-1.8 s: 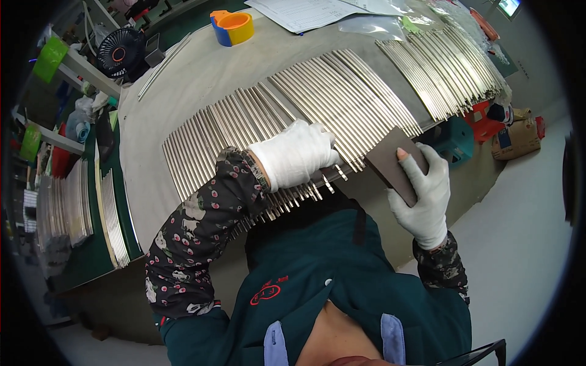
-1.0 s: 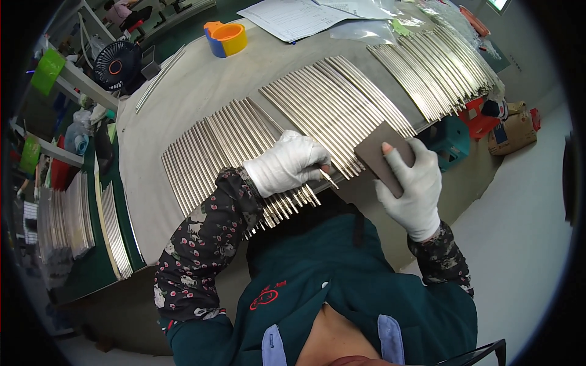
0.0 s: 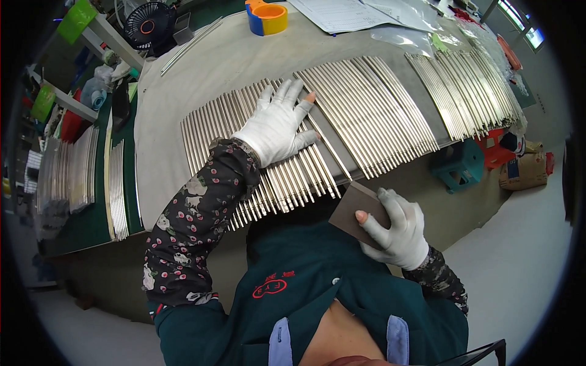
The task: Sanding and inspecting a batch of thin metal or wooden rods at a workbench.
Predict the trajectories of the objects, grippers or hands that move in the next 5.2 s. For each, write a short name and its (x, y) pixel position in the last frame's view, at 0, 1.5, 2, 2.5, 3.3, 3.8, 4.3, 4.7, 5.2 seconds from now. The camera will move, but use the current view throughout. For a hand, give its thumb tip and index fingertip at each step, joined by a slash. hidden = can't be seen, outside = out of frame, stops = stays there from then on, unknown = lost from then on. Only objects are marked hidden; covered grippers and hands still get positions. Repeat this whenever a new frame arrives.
dark brown sanding block: (360, 214) (383, 202) (369, 213) (377, 202) (354, 179) (378, 196) (335, 150) (383, 199) (399, 204)
left hand: (316, 135)/(308, 92) (313, 91)/(302, 57) unknown
right hand: (365, 238)/(355, 212) (383, 222)/(386, 190) (364, 234)/(370, 201) (371, 226)/(381, 188) (346, 198)/(351, 160) (371, 224)/(376, 185) (338, 185)/(341, 146) (381, 227)/(390, 187) (390, 231)/(402, 192)

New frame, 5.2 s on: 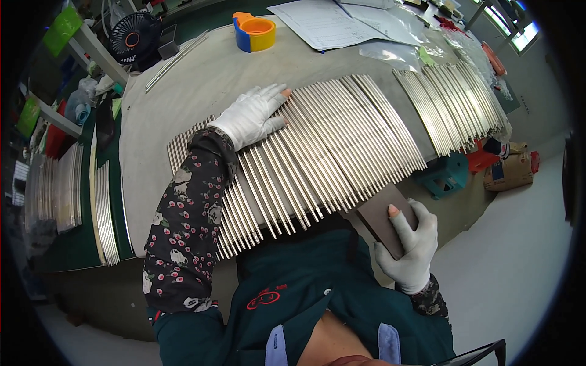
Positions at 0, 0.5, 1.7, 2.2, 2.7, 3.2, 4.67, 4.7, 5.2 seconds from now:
dark brown sanding block: (387, 219) (390, 218) (359, 163) (374, 183) (391, 188) (383, 186) (415, 207) (416, 206) (435, 202)
left hand: (286, 121)/(287, 93) (301, 133)/(307, 99) (300, 143)/(306, 110) (300, 145)/(307, 111) (296, 145)/(307, 110) (297, 146)/(303, 111) (328, 150)/(340, 116) (329, 148)/(340, 116) (339, 137)/(346, 129)
right hand: (379, 244)/(391, 208) (382, 242)/(396, 207) (357, 192)/(366, 157) (366, 201)/(373, 165) (385, 212)/(396, 177) (377, 206)/(384, 172) (408, 227)/(422, 198) (409, 227)/(423, 198) (427, 221)/(443, 193)

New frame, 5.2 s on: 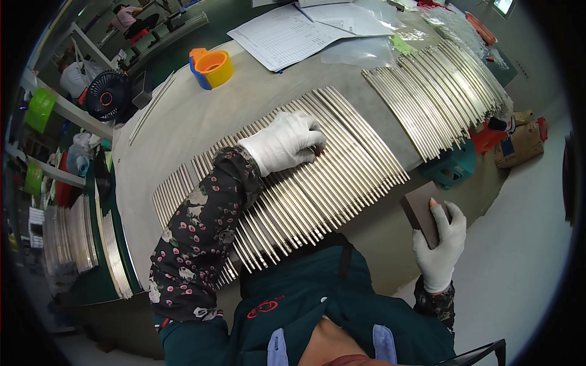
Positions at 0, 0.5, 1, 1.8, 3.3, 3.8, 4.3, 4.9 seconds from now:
dark brown sanding block: (425, 212) (426, 210) (429, 212) (426, 203) (400, 170) (411, 186) (420, 206) (426, 209)
thin metal rod: hidden hidden (324, 158) (248, 133) (172, 130) (166, 121) (159, 122) (159, 122)
left hand: (312, 159)/(319, 149) (307, 158)/(320, 150) (310, 156)/(319, 148) (254, 142)/(254, 131) (174, 129)/(173, 127) (173, 125)/(165, 113) (304, 209)/(321, 162) (361, 169)/(368, 131)
right hand: (419, 233)/(433, 202) (419, 231)/(434, 199) (424, 233)/(438, 202) (420, 227)/(433, 194) (395, 196)/(402, 155) (411, 210)/(415, 168) (413, 232)/(428, 194) (417, 232)/(434, 199)

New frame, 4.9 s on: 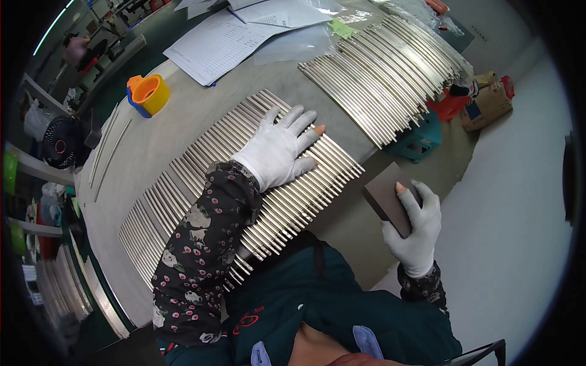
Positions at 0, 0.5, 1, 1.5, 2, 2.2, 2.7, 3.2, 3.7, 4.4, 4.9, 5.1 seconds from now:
dark brown sanding block: (393, 197) (388, 179) (352, 155) (389, 178) (336, 149) (413, 182) (407, 188) (378, 183) (348, 139) (363, 153) (397, 188) (394, 187)
left hand: (315, 166)/(317, 125) (299, 155)/(297, 111) (294, 161)/(289, 118) (294, 160)/(290, 117) (292, 160)/(288, 118) (306, 174)/(293, 124) (305, 163)/(307, 118) (277, 140)/(272, 104) (278, 139)/(274, 104) (282, 141)/(275, 104) (283, 141)/(273, 104) (300, 157)/(291, 112)
right hand: (388, 222)/(400, 186) (384, 204)/(394, 167) (354, 176)/(353, 142) (389, 198)/(389, 165) (349, 175)/(344, 141) (413, 207)/(417, 173) (408, 211)/(416, 177) (381, 208)/(385, 175) (353, 166)/(354, 131) (364, 175)/(364, 140) (403, 211)/(400, 180) (403, 211)/(400, 177)

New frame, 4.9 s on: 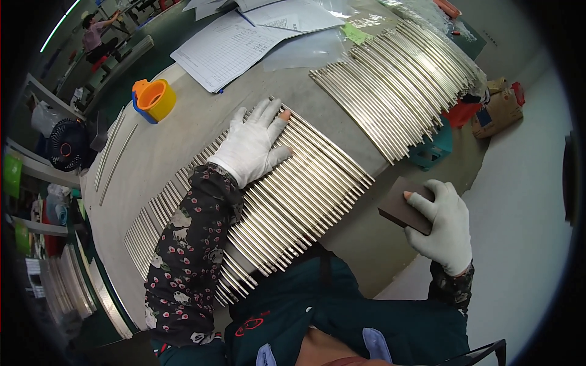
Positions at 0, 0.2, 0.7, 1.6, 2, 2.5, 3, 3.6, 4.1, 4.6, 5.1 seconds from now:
dark brown sanding block: (407, 205) (405, 204) (425, 191) (370, 186) (402, 213) (379, 179) (421, 195) (394, 202) (386, 212) (337, 240) (344, 221)
row of thin metal rods: (249, 201) (251, 202) (256, 206) (250, 207) (250, 206) (250, 204) (250, 203) (246, 202) (235, 217) (237, 215) (230, 219)
left hand: (293, 152)/(283, 112) (309, 170)/(302, 122) (324, 214)/(329, 165) (311, 213)/(309, 156) (313, 213)/(310, 156) (316, 186)/(305, 134) (315, 184)/(302, 132) (308, 172)/(303, 130) (188, 241)/(177, 187) (230, 216)/(223, 173) (168, 268)/(148, 230)
right hand: (412, 228)/(411, 197) (411, 228)/(410, 195) (423, 214)/(431, 179) (367, 208)/(372, 172) (405, 234)/(404, 199) (378, 199)/(381, 166) (417, 218)/(422, 186) (395, 219)/(399, 188) (393, 223)/(395, 188) (355, 245)/(351, 212) (363, 227)/(359, 192)

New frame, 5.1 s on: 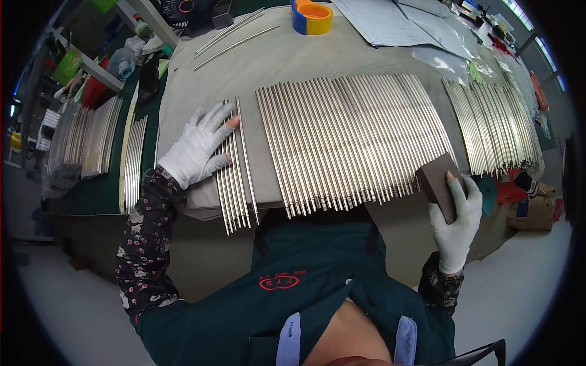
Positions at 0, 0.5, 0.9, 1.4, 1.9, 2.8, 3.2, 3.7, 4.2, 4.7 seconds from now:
dark brown sanding block: (441, 186) (441, 171) (443, 96) stops
small bunch of metal rods: hidden hidden hidden hidden hidden hidden hidden (340, 143) (350, 158) (340, 166)
left hand: (236, 160)/(241, 114) (320, 225)/(346, 177) (305, 244)/(330, 207) (293, 233)/(314, 198) (276, 234)/(295, 204) (323, 230)/(333, 177) (329, 234)/(334, 189) (330, 237)/(340, 199) (345, 178)/(349, 175) (346, 181)/(351, 181)
right hand: (436, 207)/(450, 175) (439, 194)/(452, 162) (439, 100)/(456, 88) (436, 133)/(444, 134) (429, 139)/(439, 146) (339, 224)/(339, 173) (355, 217)/(353, 189) (356, 207)/(353, 198) (353, 221)/(350, 207) (370, 200)/(370, 196)

